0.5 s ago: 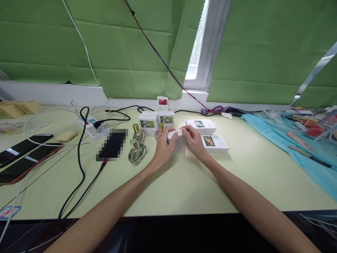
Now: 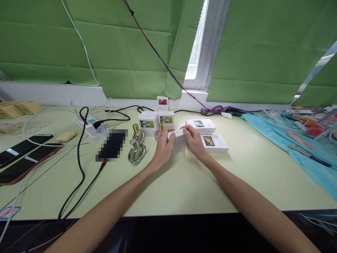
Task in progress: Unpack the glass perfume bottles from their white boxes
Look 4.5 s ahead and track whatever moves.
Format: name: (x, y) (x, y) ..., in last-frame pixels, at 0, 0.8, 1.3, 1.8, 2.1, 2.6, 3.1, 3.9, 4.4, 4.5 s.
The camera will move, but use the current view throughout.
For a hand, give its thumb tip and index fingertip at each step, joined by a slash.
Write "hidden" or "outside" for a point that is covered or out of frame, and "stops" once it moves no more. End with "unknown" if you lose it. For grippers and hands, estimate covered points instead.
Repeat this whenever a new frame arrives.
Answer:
left hand: (174, 132)/(176, 134) (171, 132)/(175, 134) (175, 133)/(176, 133) (175, 133)/(176, 134) (176, 133)/(176, 133) (181, 137)/(177, 132) (182, 142)/(178, 132) stops

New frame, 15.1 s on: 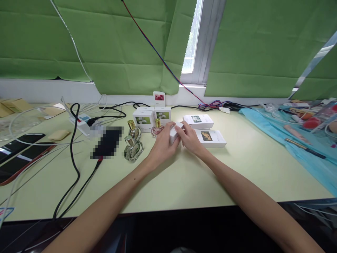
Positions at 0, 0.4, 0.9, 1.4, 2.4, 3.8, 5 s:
white perfume box with green picture: (174, 134) (174, 133) (173, 130) (173, 132) (175, 132) (171, 124) (161, 118)
left hand: (180, 137)/(178, 125) (178, 135)/(179, 125) (179, 137)/(171, 119) (180, 139)/(170, 120) (182, 141)/(171, 121) (183, 151)/(187, 154) (184, 157)/(187, 160)
right hand: (175, 126)/(178, 132) (176, 126)/(176, 128) (168, 136)/(172, 121) (173, 131)/(171, 121) (176, 130)/(173, 124) (178, 123)/(170, 115) (168, 123)/(160, 114)

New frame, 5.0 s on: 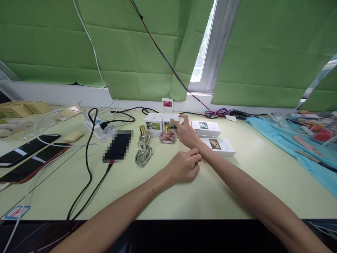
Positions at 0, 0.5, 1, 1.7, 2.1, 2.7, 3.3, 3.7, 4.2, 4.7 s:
white perfume box with dark floral picture: (206, 128) (206, 128) (206, 128) (204, 127) (204, 127) (204, 129) (204, 129) (201, 126) (197, 128) (196, 131)
left hand: (195, 164)/(198, 167) (195, 165)/(197, 167) (194, 164)/(197, 166) (193, 164)/(196, 166) (193, 164)/(196, 167) (193, 164)/(196, 166) (192, 164)/(196, 167) (191, 149)/(193, 150) (185, 138)/(185, 137) (185, 139)/(190, 138)
right hand: (178, 129)/(170, 120) (199, 124)/(195, 119) (199, 127)/(198, 123) (198, 130)/(200, 123) (199, 133)/(202, 124) (197, 134)/(203, 124) (197, 136)/(202, 124) (194, 133)/(199, 119) (190, 137)/(191, 119) (189, 140)/(186, 121)

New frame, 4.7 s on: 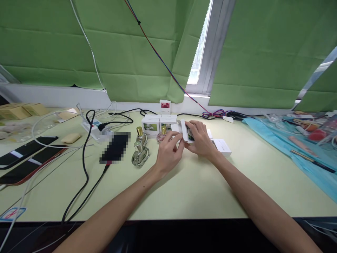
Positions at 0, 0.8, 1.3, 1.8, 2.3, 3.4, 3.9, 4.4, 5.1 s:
white perfume box with dark floral picture: (191, 132) (190, 134) (190, 134) (189, 135) (188, 135) (185, 144) (184, 148) (184, 149) (181, 152)
left hand: (181, 140)/(186, 139) (183, 142)/(189, 131) (185, 142)/(187, 136) (186, 143)/(189, 141) (185, 143)/(188, 140) (179, 141)/(182, 143) (179, 142)/(180, 145) (178, 143)/(181, 143) (176, 139)/(178, 140)
right hand: (186, 141)/(183, 122) (186, 141)/(184, 118) (186, 141)/(185, 119) (185, 141)/(184, 121) (182, 142)/(183, 122) (181, 152)/(170, 131) (177, 157)/(169, 133) (178, 155)/(170, 141) (182, 150)/(174, 146)

